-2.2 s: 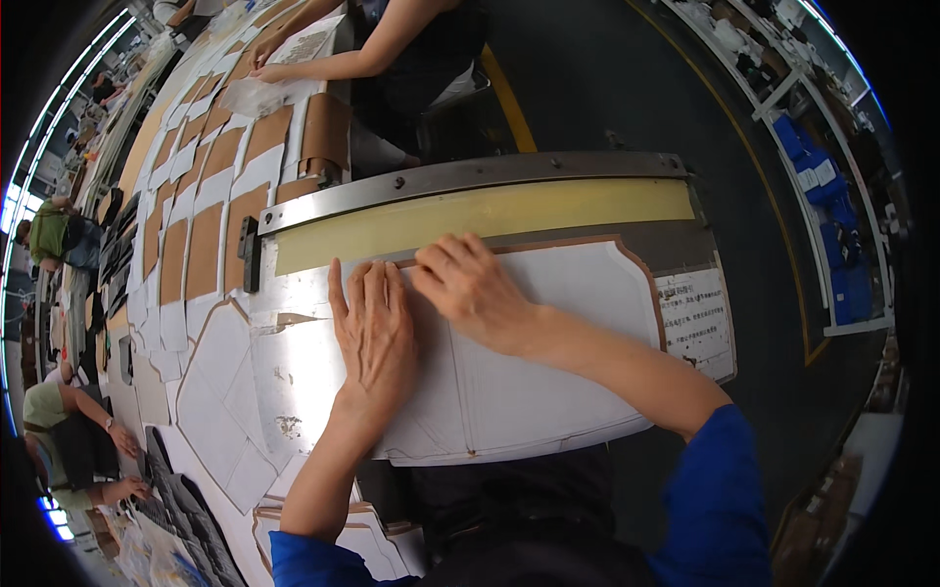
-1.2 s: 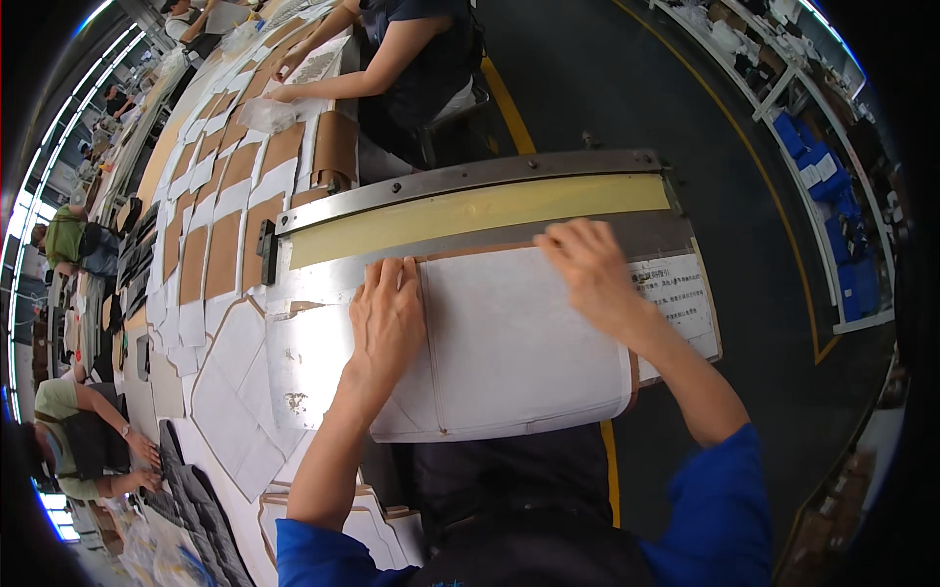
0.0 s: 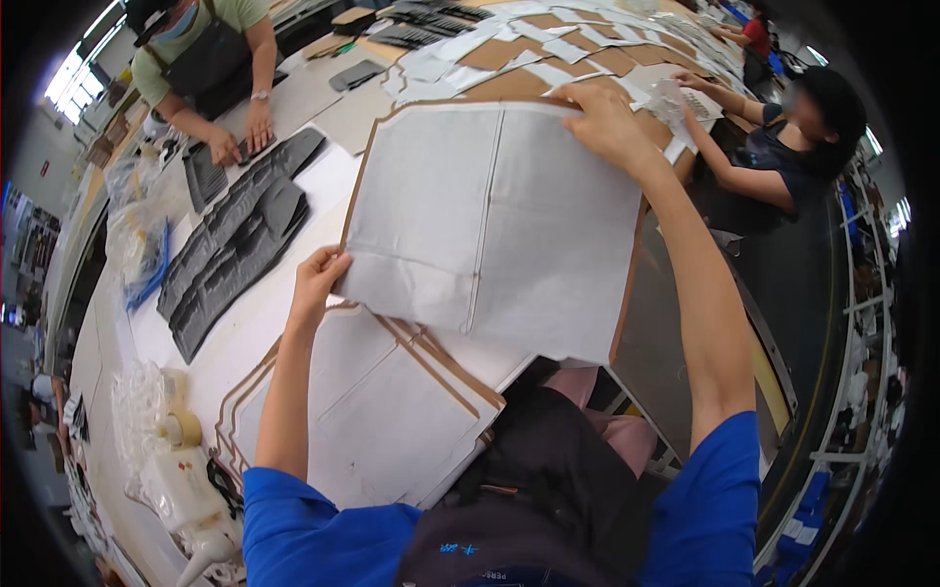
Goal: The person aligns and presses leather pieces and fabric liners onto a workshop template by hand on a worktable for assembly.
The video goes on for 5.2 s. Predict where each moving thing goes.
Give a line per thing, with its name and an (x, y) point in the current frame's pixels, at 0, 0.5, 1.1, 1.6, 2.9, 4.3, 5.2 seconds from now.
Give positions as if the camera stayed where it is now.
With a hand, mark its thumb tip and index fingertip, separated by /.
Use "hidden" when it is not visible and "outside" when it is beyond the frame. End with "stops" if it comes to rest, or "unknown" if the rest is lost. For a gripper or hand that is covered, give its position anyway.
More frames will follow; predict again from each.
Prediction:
white-lined leather panel with brown edges: (492, 220) (450, 228) (451, 214) stops
white-lined leather panel with brown edges: (367, 411) (358, 419) (496, 569) (719, 406) (756, 384) (740, 360) (755, 362)
left hand: (349, 254)/(350, 252) (328, 260)/(324, 253) (385, 383)/(382, 366) (715, 288)/(706, 276) (726, 328)/(734, 307) (719, 335)/(730, 301) (716, 344)/(728, 317)
right hand: (570, 115)/(560, 92) (426, 361)/(433, 356) (564, 496)/(576, 476) (772, 366)/(772, 361) (723, 338)/(743, 324) (729, 368)/(748, 347) (715, 367)/(738, 343)

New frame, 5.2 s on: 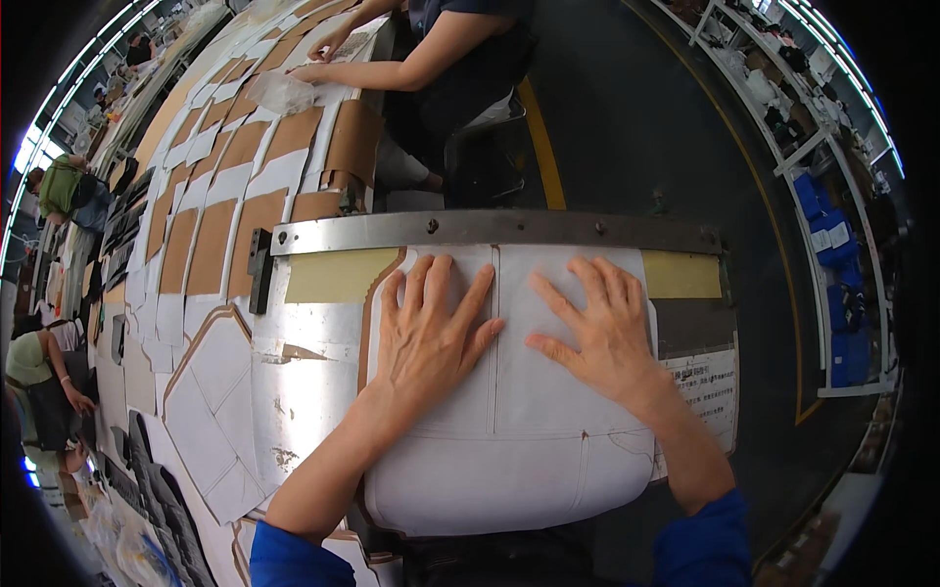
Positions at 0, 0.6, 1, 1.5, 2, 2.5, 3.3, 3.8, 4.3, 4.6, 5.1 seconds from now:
white-lined leather panel with brown edges: (502, 396) (506, 403) (505, 407) (491, 425) (490, 454) (485, 448) (475, 457) (472, 455) stops
left hand: (497, 323)/(487, 273) (496, 326)/(485, 272) (491, 328)/(483, 276) (476, 357)/(479, 310) (456, 404)/(457, 363) (438, 382)/(435, 339) (426, 386)/(430, 366) (425, 382)/(429, 350) (427, 382)/(429, 343) (429, 383)/(426, 338) (423, 385)/(420, 339)
right hand: (529, 342)/(540, 280) (527, 341)/(536, 282) (525, 343)/(532, 284) (529, 387)/(539, 325) (507, 363)/(499, 343) (503, 364)/(484, 345) (450, 338)/(450, 325) (450, 314)/(453, 318) (458, 350)/(446, 328) (453, 358)/(435, 325) (439, 362)/(425, 321)

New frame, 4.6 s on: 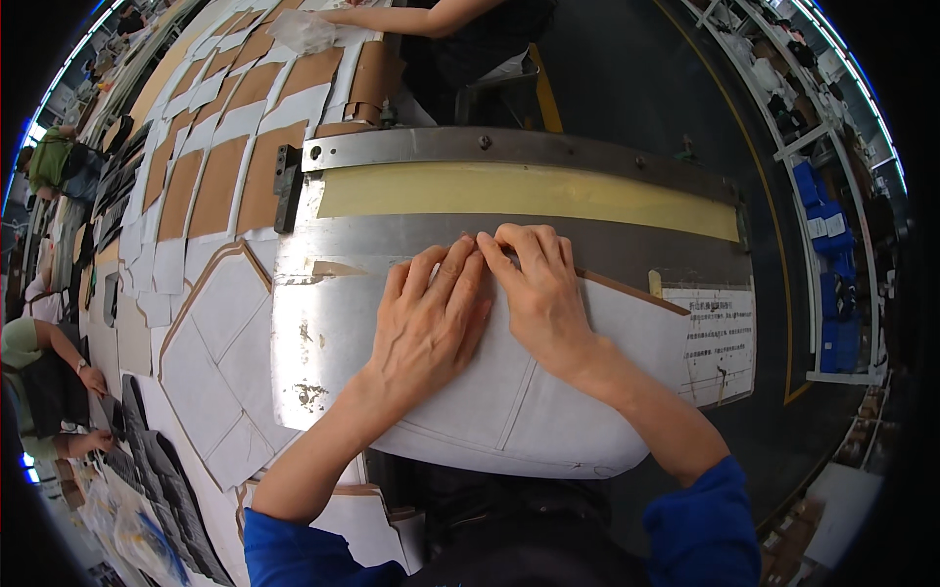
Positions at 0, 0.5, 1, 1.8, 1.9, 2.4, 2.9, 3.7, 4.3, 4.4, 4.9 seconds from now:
white-lined leather panel with brown edges: (521, 377) (522, 370) (525, 372) (520, 378) (521, 377) (534, 371) (532, 385) (508, 384) (517, 386) (527, 397) (507, 331)
left hand: (477, 301)/(479, 250) (469, 305)/(473, 251) (455, 300)/(468, 247) (435, 288)/(472, 237) (436, 284)/(472, 233) (443, 288)/(493, 244) (489, 306)/(534, 262) (402, 373)/(338, 353) (365, 419)/(355, 418) (349, 434)/(339, 431) (485, 197)/(504, 173)
right hand: (502, 275)/(487, 238) (487, 279)/(477, 233) (526, 270)/(510, 237) (500, 282)/(496, 253) (507, 279)/(504, 255) (624, 314)/(621, 284) (573, 307)/(566, 276) (645, 354)/(666, 319) (588, 317)/(596, 294) (606, 324)/(610, 306) (644, 311)/(653, 297)

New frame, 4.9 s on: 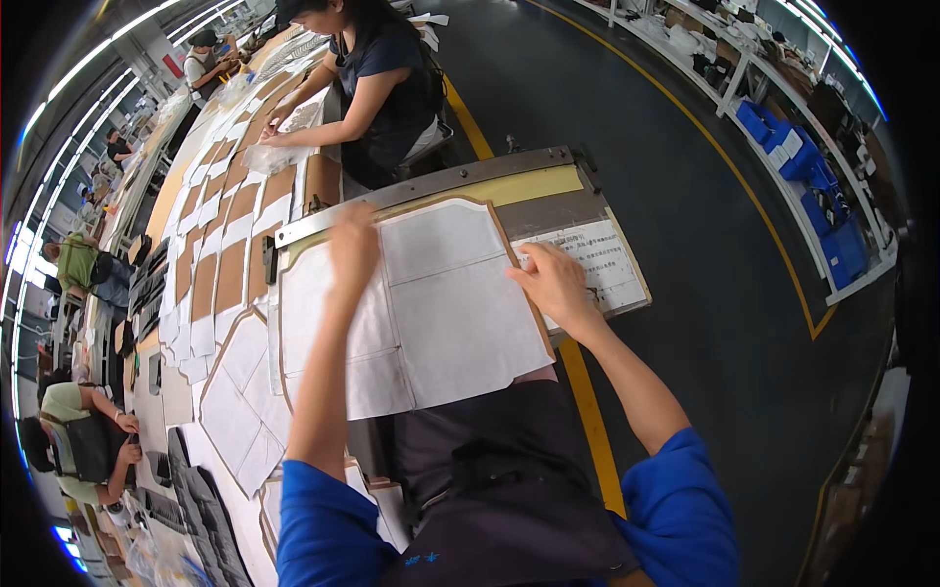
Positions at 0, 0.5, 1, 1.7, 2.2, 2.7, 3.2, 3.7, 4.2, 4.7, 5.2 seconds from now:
left hand: (378, 231)/(384, 215) (492, 263)/(514, 242) (485, 270)/(509, 243) (482, 248)/(501, 223) (487, 248)/(502, 221) (487, 248)/(501, 217) (484, 241)/(501, 213) (473, 229)/(492, 198) (277, 381)/(260, 363) (294, 399)/(282, 389) (278, 319)/(272, 313)
right hand: (517, 273)/(526, 262) (547, 269)/(527, 252) (542, 268)/(521, 251) (527, 253)/(512, 236) (524, 252)/(511, 228) (520, 251)/(510, 226) (521, 250)/(511, 225) (533, 239)/(517, 224) (569, 264)/(557, 260) (514, 245)/(520, 254) (536, 334)/(550, 356)

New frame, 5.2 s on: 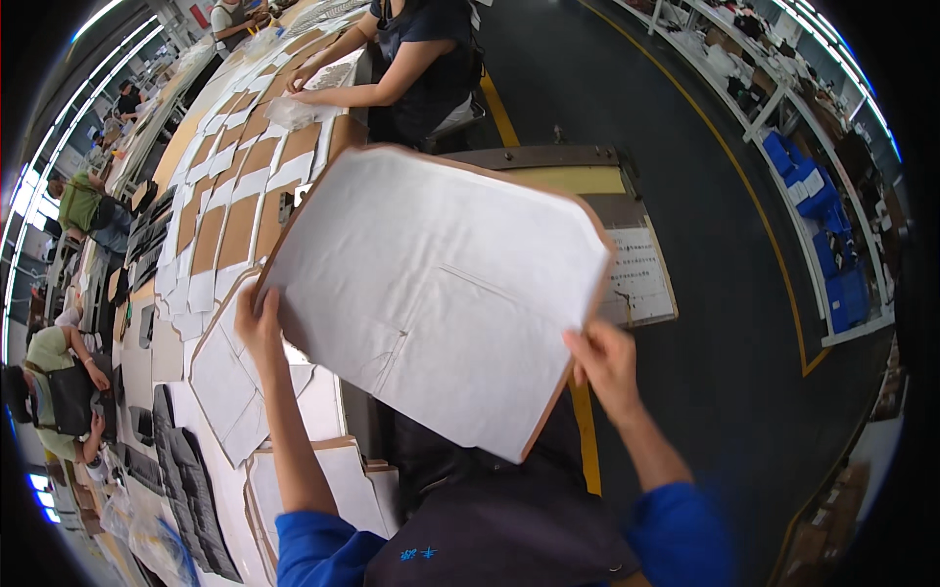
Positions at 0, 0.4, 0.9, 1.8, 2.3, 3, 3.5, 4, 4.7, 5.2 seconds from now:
white-lined leather panel with brown edges: (433, 293) (459, 295) (466, 295) (459, 285) (465, 286) (467, 284) (467, 289) (466, 290) (463, 289) (459, 282)
left hand: (275, 290)/(268, 282) (390, 193)/(377, 170) (423, 221)/(416, 195) (420, 207)/(412, 184) (422, 206)/(418, 185) (432, 212)/(420, 183) (446, 207)/(425, 180) (424, 216)/(406, 189) (425, 218)/(408, 191) (419, 222)/(409, 194)
right hand: (558, 332)/(570, 356) (489, 455)/(480, 440) (467, 228)/(465, 197) (445, 212)/(447, 181) (434, 212)/(442, 178) (490, 209)/(497, 180) (486, 212)/(487, 182) (492, 212)/(491, 180) (486, 224)/(486, 187) (479, 231)/(480, 193)

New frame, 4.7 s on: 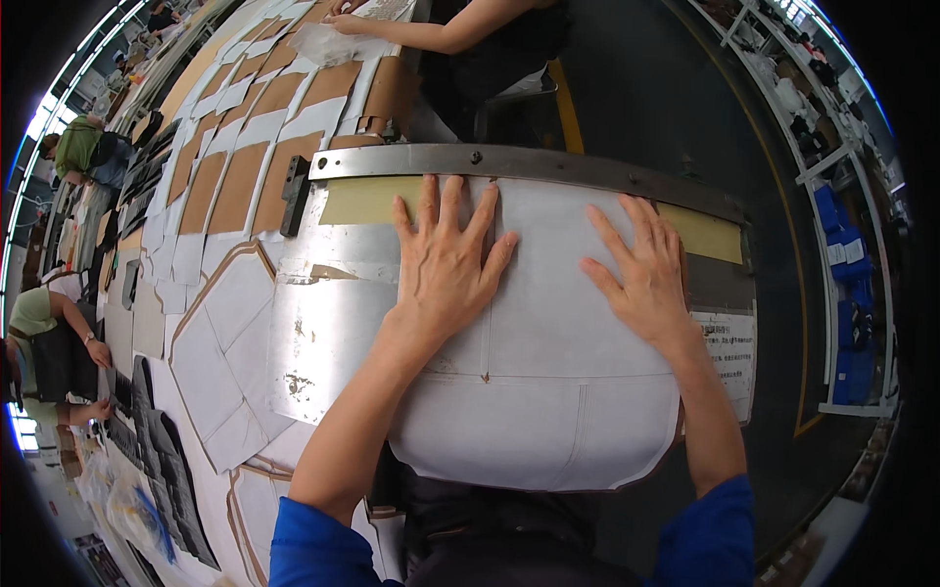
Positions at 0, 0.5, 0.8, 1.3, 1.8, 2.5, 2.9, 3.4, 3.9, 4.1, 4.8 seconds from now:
white-lined leather panel with brown edges: (539, 345) (541, 342) (542, 342) (541, 343) (544, 352) (519, 398) (491, 396) stops
left hand: (510, 238)/(490, 190) (501, 243)/(493, 197) (497, 253)/(492, 205) (498, 249)/(494, 203) (499, 246)/(493, 201) (461, 353)/(462, 316) (456, 341)/(445, 294) (460, 343)/(447, 287) (449, 344)/(442, 288) (448, 334)/(437, 281) (422, 317)/(436, 288)
right hand: (587, 263)/(597, 213) (578, 274)/(588, 220) (575, 279)/(585, 227) (578, 276)/(587, 225) (581, 272)/(589, 223) (506, 325)/(506, 298) (475, 307)/(458, 278) (471, 318)/(452, 275) (461, 321)/(450, 281) (467, 302)/(456, 271) (471, 301)/(479, 281)

